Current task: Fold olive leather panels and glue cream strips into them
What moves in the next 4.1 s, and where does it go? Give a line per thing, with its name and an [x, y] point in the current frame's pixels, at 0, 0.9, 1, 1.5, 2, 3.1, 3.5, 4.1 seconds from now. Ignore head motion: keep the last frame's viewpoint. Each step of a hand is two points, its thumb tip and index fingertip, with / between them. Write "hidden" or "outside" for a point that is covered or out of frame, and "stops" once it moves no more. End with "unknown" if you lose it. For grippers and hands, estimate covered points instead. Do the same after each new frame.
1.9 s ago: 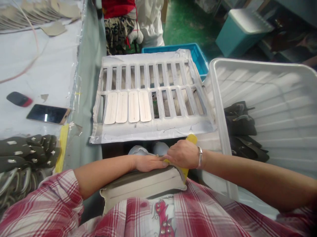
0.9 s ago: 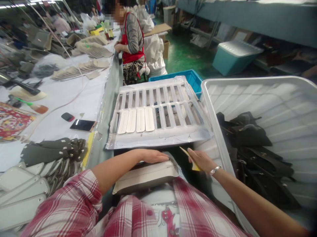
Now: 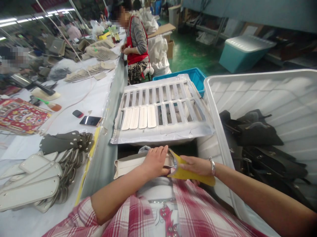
yellow plastic scraper: [188, 171] [179, 167] [175, 165] [189, 151] hidden [118, 149] [112, 150] [121, 150]
olive leather bag with cream bottom: [144, 165] [141, 161] [141, 160] [141, 163] [141, 165] [135, 164] [141, 161] [140, 160]
left hand: [169, 170]/[168, 146] [168, 174]/[167, 143] [168, 171]/[167, 142] [165, 172]/[162, 149] [166, 173]/[164, 151] [112, 168]/[115, 156] [112, 167]/[120, 166] [111, 162]/[121, 164]
right hand: [179, 165]/[179, 167] [169, 159]/[172, 163] [167, 158]/[170, 161] [180, 150]/[181, 147] unknown

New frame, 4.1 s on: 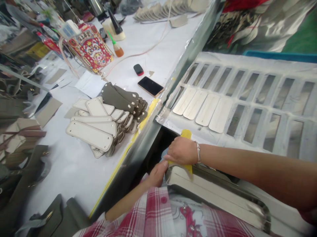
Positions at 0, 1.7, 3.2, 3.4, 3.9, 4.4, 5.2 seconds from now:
yellow plastic scraper: [184, 155] [195, 177] [201, 177] [206, 180] [213, 184] [183, 164] [184, 208]
olive leather bag with cream bottom: [216, 197] [207, 201] [214, 203] [220, 207] [208, 200] [190, 190] [204, 204]
left hand: [167, 162]/[174, 168] [172, 158]/[178, 163] [178, 166]/[184, 162] [180, 169]/[187, 163] [172, 177]/[179, 161] [168, 165]/[176, 160] [155, 169]/[163, 161]
right hand: [164, 158]/[173, 157] [180, 162]/[184, 165] [182, 161]/[190, 168] [182, 164]/[193, 171] [187, 165]/[198, 173] [182, 143]/[172, 156] unknown

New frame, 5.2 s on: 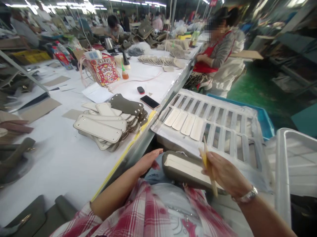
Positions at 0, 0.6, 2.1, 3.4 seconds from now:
yellow plastic scraper: [182, 170] [183, 195] [174, 179] hidden
olive leather bag with cream bottom: [193, 171] [198, 173] [203, 173] [199, 171]
left hand: [160, 152]/[164, 150] [163, 147]/[172, 149] [169, 150]/[174, 151] [186, 156]/[177, 157]

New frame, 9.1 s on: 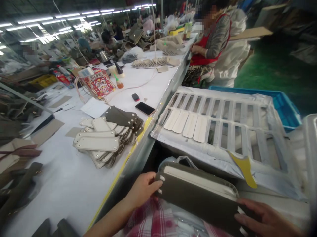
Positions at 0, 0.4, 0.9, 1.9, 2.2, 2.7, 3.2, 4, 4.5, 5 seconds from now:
olive leather base panel with studs: [199, 201] [203, 186] [200, 184] [200, 185] [202, 186] [206, 188] [206, 186] [204, 186] [204, 187] [200, 183]
left hand: [162, 181]/[162, 184] [166, 169]/[159, 176] [167, 169]/[160, 175] [233, 210]/[233, 188] [236, 211]/[234, 188] [242, 217]/[238, 189] [242, 214]/[239, 189] [243, 218]/[240, 186] [249, 231]/[237, 200] [164, 170]/[159, 170]
right hand: [233, 213]/[231, 211] [227, 190]/[229, 192] [229, 188]/[239, 200] [247, 197]/[251, 209] [247, 197]/[253, 210] [247, 197]/[254, 210] [248, 198]/[257, 211] [245, 199]/[254, 208] [237, 195]/[249, 203] [219, 182]/[224, 169]

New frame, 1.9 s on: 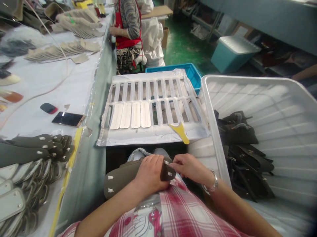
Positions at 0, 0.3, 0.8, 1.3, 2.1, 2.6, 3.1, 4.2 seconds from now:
olive leather base panel with studs: [139, 176] [140, 177] [142, 177] [143, 175] [142, 176] [145, 174] [135, 177] [126, 179]
left hand: [167, 178]/[165, 160] [168, 178]/[165, 160] [173, 180]/[167, 159] [172, 177]/[168, 158] [173, 180]/[167, 156] [172, 193]/[165, 171] [100, 186]/[96, 188] [100, 186]/[99, 192]
right hand: [170, 164]/[175, 170] [171, 163]/[177, 170] [171, 164]/[177, 170] [172, 163]/[179, 169] [172, 164]/[178, 167] [168, 163]/[176, 164] [152, 163]/[155, 148] [110, 198]/[105, 174]

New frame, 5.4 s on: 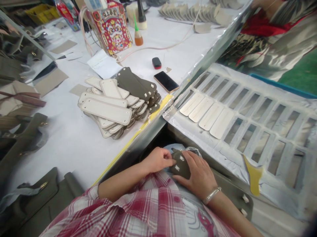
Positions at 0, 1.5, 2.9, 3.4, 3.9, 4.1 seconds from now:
olive leather base panel with studs: [210, 184] [207, 182] [218, 189] [212, 184] [209, 183] [213, 185]
left hand: [176, 163]/[170, 164] [181, 157]/[179, 152] [192, 193]/[208, 166] [194, 188]/[204, 167] [190, 189]/[204, 167] [186, 186]/[202, 164]
right hand: [175, 175]/[182, 152] [174, 172]/[180, 151] [232, 213]/[247, 187] [220, 203]/[225, 179] [204, 193]/[210, 171] [204, 192]/[210, 170]

